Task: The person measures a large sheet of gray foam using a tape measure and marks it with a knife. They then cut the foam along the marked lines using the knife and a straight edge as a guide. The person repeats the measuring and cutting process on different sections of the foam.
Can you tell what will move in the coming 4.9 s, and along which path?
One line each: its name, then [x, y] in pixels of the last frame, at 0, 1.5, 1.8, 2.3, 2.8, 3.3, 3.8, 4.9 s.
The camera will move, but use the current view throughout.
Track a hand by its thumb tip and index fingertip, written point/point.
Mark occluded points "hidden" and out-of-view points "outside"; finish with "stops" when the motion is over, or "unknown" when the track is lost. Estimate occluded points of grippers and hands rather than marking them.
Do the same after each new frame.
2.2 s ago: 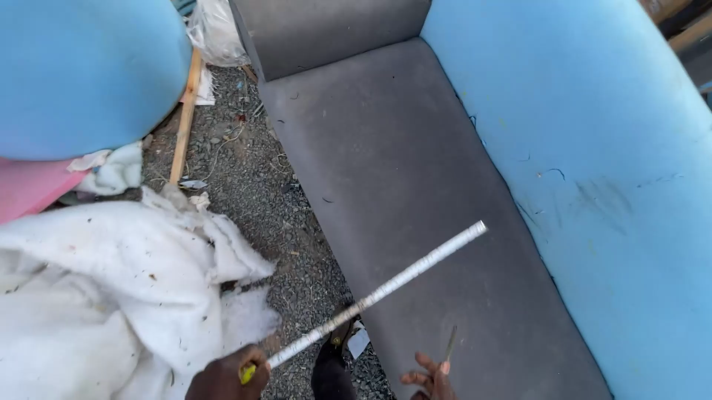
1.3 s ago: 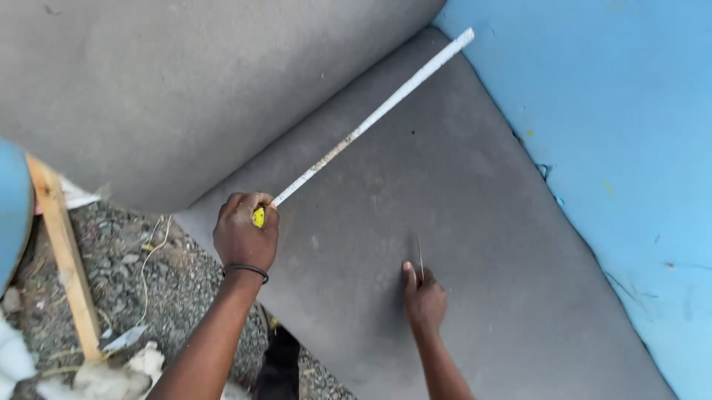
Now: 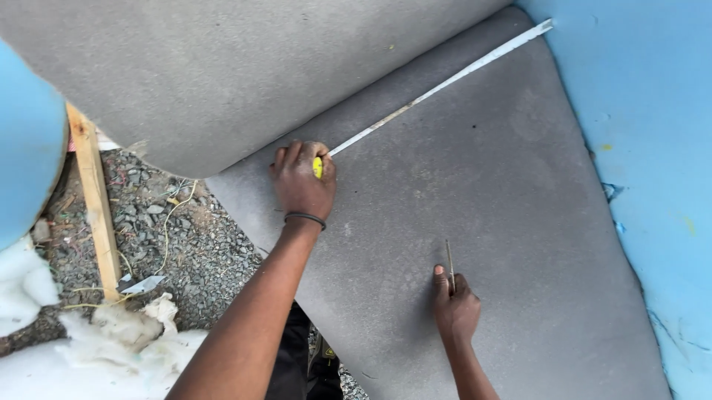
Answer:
yellow tape measure: [318, 167] [203, 223] [210, 221] [208, 222] [209, 225] [215, 227] [216, 224] [222, 214]
knife and thin metal blade: [451, 272] [384, 110] [392, 110] [461, 219] [453, 218] [448, 222] [447, 224] [453, 221]
left hand: [325, 162]/[326, 155] [220, 212]/[219, 207] [225, 210]/[226, 207] [224, 212]/[225, 210] [225, 215]/[228, 206] [221, 220]/[229, 208] [222, 220]/[229, 204] [225, 209]/[237, 198]
right hand: [440, 271]/[448, 297] [383, 117]/[382, 113] [393, 113]/[387, 96] [440, 224]/[458, 234] [437, 226]/[455, 234] [430, 224]/[449, 236] [431, 226]/[449, 237] [437, 223]/[457, 233]

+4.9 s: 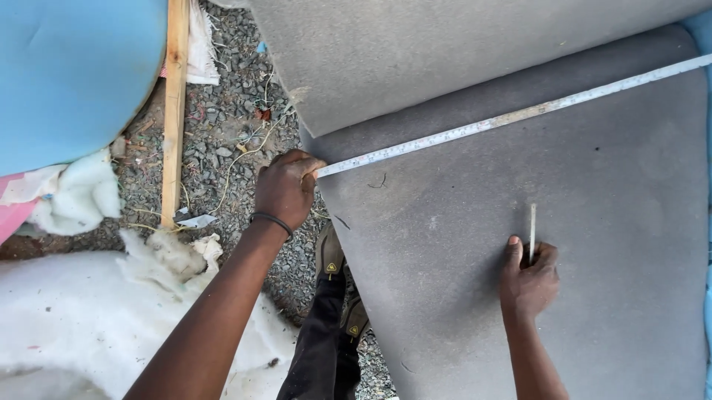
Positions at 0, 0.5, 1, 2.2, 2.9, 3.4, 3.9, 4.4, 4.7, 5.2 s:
yellow tape measure: [306, 178] [307, 178] [306, 178] [304, 178] [303, 176] [294, 182] [288, 179] [284, 184] [287, 185] [289, 187]
knife and thin metal blade: [532, 241] [532, 241] [531, 240] [526, 236] [526, 238] [519, 249] [439, 273] [442, 266] stops
left hand: [310, 173]/[323, 166] [310, 173]/[323, 166] [310, 174]/[323, 167] [309, 173]/[322, 164] [310, 174]/[320, 167] [302, 178]/[312, 166] [302, 172]/[307, 164] [297, 178]/[302, 169] stops
right hand: [514, 239]/[532, 254] [513, 239]/[530, 254] [516, 241]/[531, 254] [527, 246]/[527, 255] [525, 247]/[529, 258] [515, 254]/[519, 257] [442, 283]/[442, 285] [445, 269]/[442, 284] stops

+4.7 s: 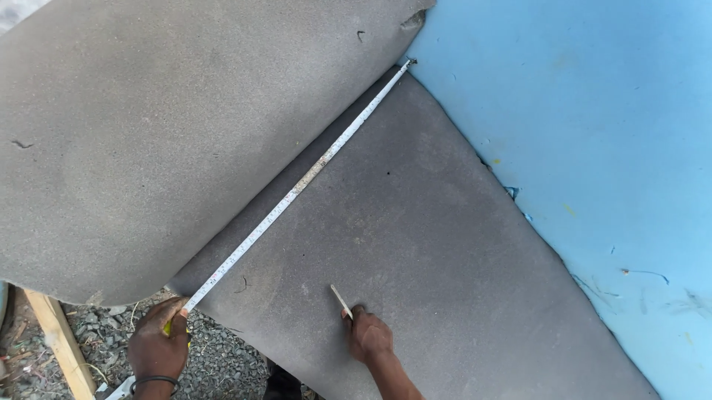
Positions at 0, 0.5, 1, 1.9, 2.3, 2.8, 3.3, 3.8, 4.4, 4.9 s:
yellow tape measure: [171, 323] [173, 325] [175, 324] [174, 324] [176, 323] [172, 324] [179, 317] [169, 297] [165, 291] [167, 322]
left hand: [181, 313]/[183, 301] [181, 314]/[184, 301] [183, 314]/[186, 300] [184, 315]/[186, 301] [185, 314]/[189, 300] [180, 315]/[186, 300] [186, 308]/[191, 296] [170, 292]/[176, 282] [166, 288]/[177, 274] [174, 314]/[179, 298]

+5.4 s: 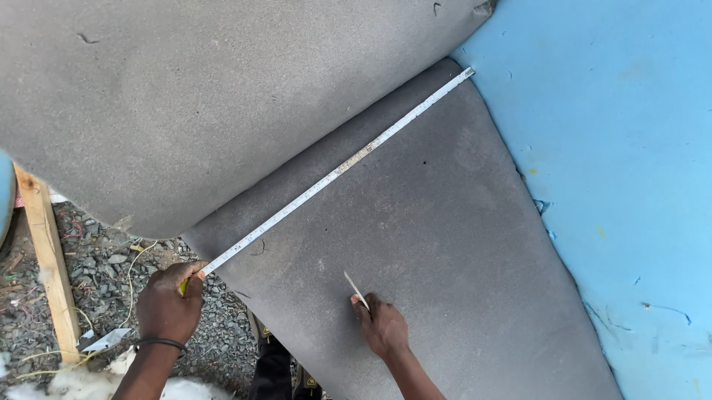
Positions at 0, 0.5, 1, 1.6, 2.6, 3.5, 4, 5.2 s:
yellow tape measure: [187, 284] [188, 274] stops
knife and thin metal blade: [360, 297] [435, 195] [434, 160] [430, 154] [455, 129] [452, 129] [451, 130] [460, 134]
left hand: [197, 277]/[201, 264] [195, 268]/[202, 253] [194, 269]/[205, 249] stops
right hand: [353, 297]/[365, 315] [445, 206]/[443, 206] [440, 166]/[427, 148] [440, 157]/[423, 139] [464, 133]/[447, 116] [465, 132]/[445, 115] [465, 132]/[444, 116] [479, 138]/[454, 124]

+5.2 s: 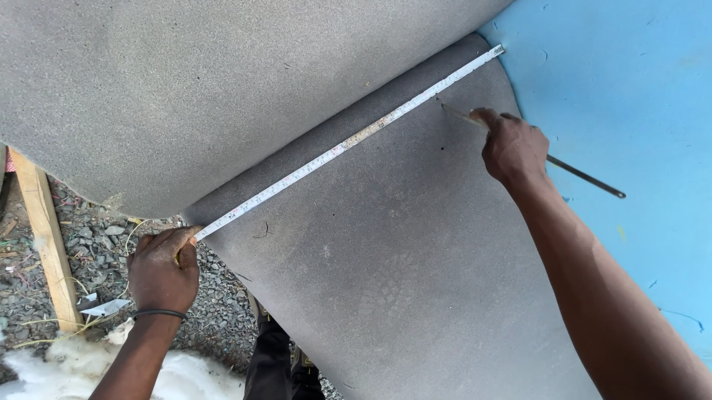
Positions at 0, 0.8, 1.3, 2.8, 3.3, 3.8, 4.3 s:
yellow tape measure: [181, 251] [181, 252] [185, 249] [188, 244] [180, 231] [172, 229] [188, 256]
knife and thin metal blade: [478, 122] [493, 146] [403, 200] [350, 206] [355, 204] [362, 213] [352, 243]
left hand: [185, 250]/[196, 227] [186, 248]/[197, 227] [189, 242]/[201, 227] [190, 239]/[202, 226] [182, 230]/[191, 218] [175, 225]/[184, 215] [202, 245]/[204, 237]
right hand: [499, 127]/[473, 111] [504, 152]/[486, 134] [414, 219]/[396, 192] [365, 231]/[340, 197] [368, 228]/[345, 190] [363, 230]/[370, 237] [333, 288]/[359, 260]

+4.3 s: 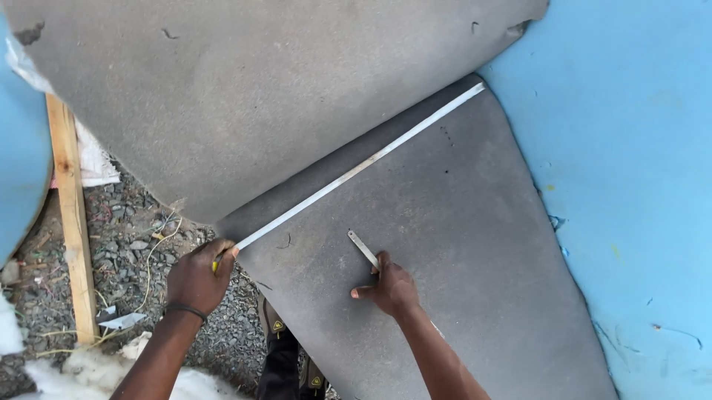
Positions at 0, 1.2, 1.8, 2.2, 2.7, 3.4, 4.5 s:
yellow tape measure: [219, 262] [257, 258] [257, 259] [258, 257] [261, 258] outside outside
knife and thin metal blade: [368, 254] [462, 146] [383, 277] [381, 275] [378, 273] outside outside
left hand: [232, 253]/[233, 245] [262, 250]/[267, 242] [263, 251]/[265, 242] [264, 249]/[265, 242] [266, 252]/[269, 246] outside outside
right hand: [351, 295]/[375, 271] [464, 166]/[457, 165] [370, 286]/[388, 288] [367, 292]/[385, 287] [362, 300]/[386, 283] outside outside

